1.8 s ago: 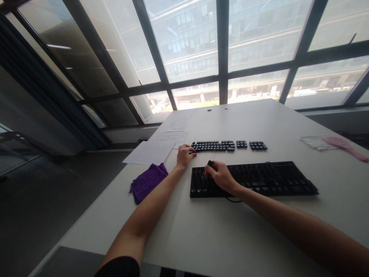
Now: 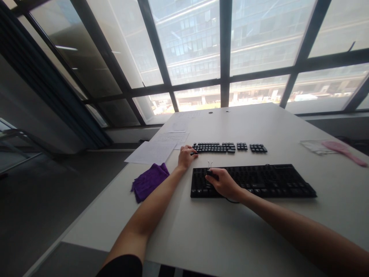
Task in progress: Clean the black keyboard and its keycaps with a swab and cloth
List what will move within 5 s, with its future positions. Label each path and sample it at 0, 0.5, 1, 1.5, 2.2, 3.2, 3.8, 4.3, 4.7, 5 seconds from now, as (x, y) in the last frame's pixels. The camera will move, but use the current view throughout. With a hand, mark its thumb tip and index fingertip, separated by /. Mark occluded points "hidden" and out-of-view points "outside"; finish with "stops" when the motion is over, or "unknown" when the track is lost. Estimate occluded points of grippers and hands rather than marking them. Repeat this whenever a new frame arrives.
wire keycap puller: (209, 172) (209, 173) (208, 176) (208, 175) (214, 172) (220, 164) stops
black keycap: hidden hidden hidden hidden (210, 182) (196, 161) (197, 154) (195, 154) stops
left hand: (197, 155)/(197, 153) (197, 155)/(197, 153) (194, 153)/(197, 151) (202, 175)/(207, 175) (212, 189)/(212, 185) (198, 162)/(199, 157) (201, 156)/(201, 155) (199, 155)/(199, 153) stops
right hand: (207, 177)/(212, 182) (207, 177)/(211, 182) (207, 179)/(211, 184) (207, 179)/(209, 184) (211, 178)/(212, 182) (215, 166)/(215, 170) stops

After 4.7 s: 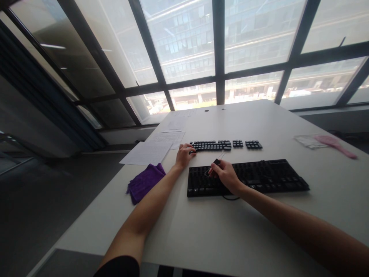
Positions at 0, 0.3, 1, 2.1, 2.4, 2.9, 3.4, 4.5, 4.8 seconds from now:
wire keycap puller: (217, 162) (217, 161) (208, 177) (215, 165) (215, 164) (216, 163) (217, 163) (218, 162) (222, 159)
black keycap: hidden hidden hidden (209, 173) (210, 173) (210, 171) (194, 159) (194, 152) (193, 152)
left hand: (195, 153)/(196, 152) (194, 154)/(195, 150) (204, 176)/(207, 178) (209, 178)/(212, 175) (209, 178)/(213, 176) (210, 176)/(212, 174) (197, 160)/(197, 159) (199, 153)/(199, 152) (198, 153)/(199, 151)
right hand: (210, 163)/(212, 169) (211, 164)/(213, 170) (208, 181)/(207, 184) (211, 168)/(213, 173) (211, 168)/(213, 173) (212, 166)/(212, 170) (212, 164)/(213, 170) (212, 164)/(214, 170) (216, 159)/(217, 162)

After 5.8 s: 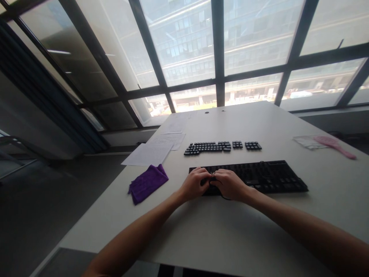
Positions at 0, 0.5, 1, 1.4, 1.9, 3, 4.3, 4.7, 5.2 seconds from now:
wire keycap puller: (212, 178) (219, 169) (220, 166) (220, 166) (222, 164) (223, 163) (219, 172) (223, 165) (224, 163)
black keycap: hidden (215, 178) (215, 176) (215, 176) (196, 160) (197, 153) hidden hidden hidden
left hand: (210, 181)/(213, 181) (216, 182)/(215, 178) (214, 180)/(218, 177) (214, 181)/(219, 178) (198, 162)/(198, 160) (201, 154)/(201, 153) (219, 188)/(216, 183) (218, 179)/(218, 172) (218, 177)/(221, 174)
right hand: (212, 182)/(214, 185) (215, 173)/(217, 177) (216, 170)/(218, 173) (217, 170)/(218, 174) (217, 167)/(217, 172) (217, 165)/(218, 172) (218, 176)/(219, 180) (219, 169)/(220, 173) (219, 167)/(221, 170)

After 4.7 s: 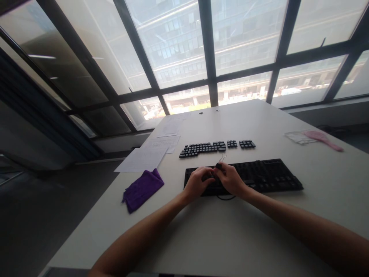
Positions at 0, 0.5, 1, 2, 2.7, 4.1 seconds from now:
wire keycap puller: (219, 165) (219, 163) (218, 165) (218, 165) (218, 164) (220, 174)
black keycap: (213, 175) (214, 173) (198, 161) (197, 153) (195, 153) hidden
left hand: (214, 180)/(214, 173) (214, 178)/(216, 175) (200, 163)/(201, 159) (201, 154)/(201, 154) (199, 155)/(200, 154) (218, 187)/(220, 182)
right hand: (215, 169)/(215, 173) (215, 167)/(217, 170) (215, 168)/(216, 174) (214, 169)/(216, 174) (214, 168)/(216, 174) (219, 178)/(219, 183)

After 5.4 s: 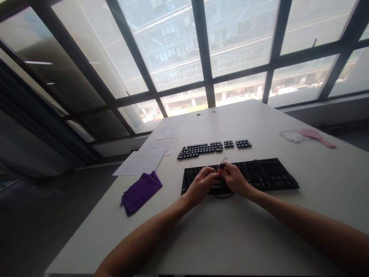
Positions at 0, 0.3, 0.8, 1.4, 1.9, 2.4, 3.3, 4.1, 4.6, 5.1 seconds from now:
wire keycap puller: (222, 165) (222, 165) (221, 166) (221, 165) (229, 159) (220, 172) (226, 166) stops
black keycap: (217, 175) (203, 162) (192, 163) (198, 155) hidden hidden hidden hidden hidden hidden
black keycap: hidden hidden hidden hidden hidden hidden (222, 176) (221, 173) (214, 168) (202, 159)
left hand: (218, 180)/(221, 178) (204, 163)/(204, 160) (194, 164)/(195, 164) (201, 156)/(202, 155) (203, 154)/(205, 153) (215, 178)/(220, 179) (222, 182)/(222, 178) (219, 178)/(224, 176) (215, 169)/(216, 167) (204, 158)/(206, 159)
right hand: (218, 170)/(221, 173) (218, 169)/(219, 174) (217, 170)/(219, 176) (217, 170)/(219, 176) (223, 161)/(225, 166) (218, 175)/(222, 179) (222, 170)/(224, 176) (222, 168)/(224, 171) (222, 168)/(223, 173) (221, 168)/(222, 174)

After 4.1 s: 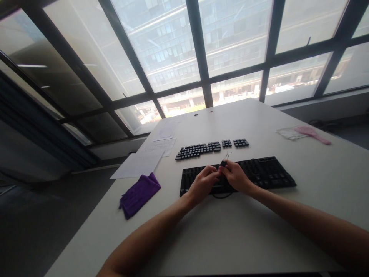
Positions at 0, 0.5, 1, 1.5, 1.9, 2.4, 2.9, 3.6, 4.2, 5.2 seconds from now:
wire keycap puller: (223, 163) (224, 164) (223, 164) (223, 164) (228, 158) (220, 170) (226, 173) (228, 166) (229, 165) (230, 163)
black keycap: (219, 173) (212, 168) (200, 159) (198, 154) hidden hidden hidden hidden hidden hidden
black keycap: hidden hidden hidden hidden hidden hidden hidden (223, 175) (224, 175) (202, 153)
left hand: (217, 178)/(222, 176) (213, 169)/(214, 167) (203, 159)/(204, 159) (202, 154)/(202, 154) (204, 153)/(205, 153) (215, 173)/(219, 173) (224, 187)/(224, 182) (224, 180)/(222, 172) (225, 180)/(229, 178) (205, 155)/(205, 154)
right hand: (220, 167)/(222, 171) (220, 167)/(221, 173) (219, 168)/(220, 174) (219, 168)/(220, 175) (223, 161)/(225, 167) (220, 175)/(224, 178) (224, 177)/(225, 181) (225, 171)/(224, 173) (226, 169)/(228, 172) (225, 167)/(226, 172)

